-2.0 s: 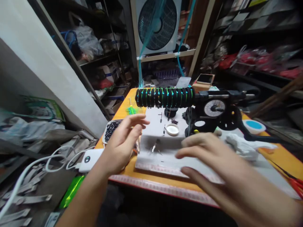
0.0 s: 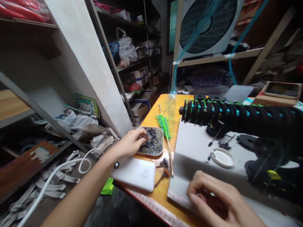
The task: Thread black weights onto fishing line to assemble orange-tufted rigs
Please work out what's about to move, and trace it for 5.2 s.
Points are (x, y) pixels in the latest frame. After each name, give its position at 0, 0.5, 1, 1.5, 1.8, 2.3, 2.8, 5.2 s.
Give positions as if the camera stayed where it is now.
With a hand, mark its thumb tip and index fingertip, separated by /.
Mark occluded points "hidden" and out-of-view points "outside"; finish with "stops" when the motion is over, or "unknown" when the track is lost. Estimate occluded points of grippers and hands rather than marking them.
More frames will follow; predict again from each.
gray stopper bundle with silver wire stem: hidden hidden hidden (178, 185) (176, 189) (177, 194) (177, 196) outside
left hand: (146, 139)/(149, 140) (157, 140)/(153, 141) (160, 145)/(158, 145) (206, 189)/(192, 196) (202, 192)/(189, 197) (194, 191)/(184, 200) (196, 194)/(185, 201) outside

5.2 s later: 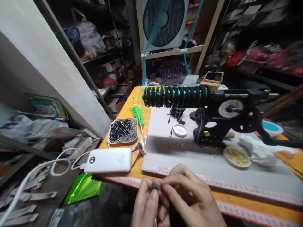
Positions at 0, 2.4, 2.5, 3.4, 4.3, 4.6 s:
gray stopper bundle with silver wire stem: (155, 187) (108, 164) (112, 162) hidden (145, 181) (152, 187)
orange-tufted bundle with dark stem: (140, 151) (140, 151) (140, 151) (140, 153) (158, 174) (163, 178)
left hand: (156, 188)/(159, 197) (116, 159)/(116, 165) (120, 155)/(126, 159) (138, 155)/(136, 156) (164, 183)/(155, 186) (166, 183)/(161, 190)
right hand: (165, 185)/(159, 189) (178, 193)/(179, 204) unknown

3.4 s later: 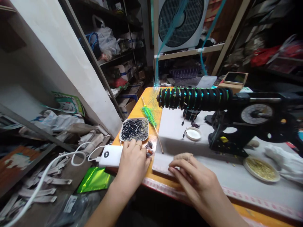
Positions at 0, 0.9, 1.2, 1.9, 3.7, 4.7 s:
gray stopper bundle with silver wire stem: hidden (157, 179) (164, 187) (155, 176) (137, 179) (149, 147)
orange-tufted bundle with dark stem: (150, 153) (171, 175) (176, 179) (168, 172) (150, 171) (158, 168)
left hand: (148, 154)/(146, 155) (177, 184)/(167, 186) (178, 185)/(174, 191) (174, 178)/(164, 184) (149, 173)/(142, 182) (145, 152)/(153, 155)
right hand: (173, 167)/(170, 170) (180, 186)/(176, 183) (182, 183)/(179, 187) (182, 185)/(179, 189) unknown

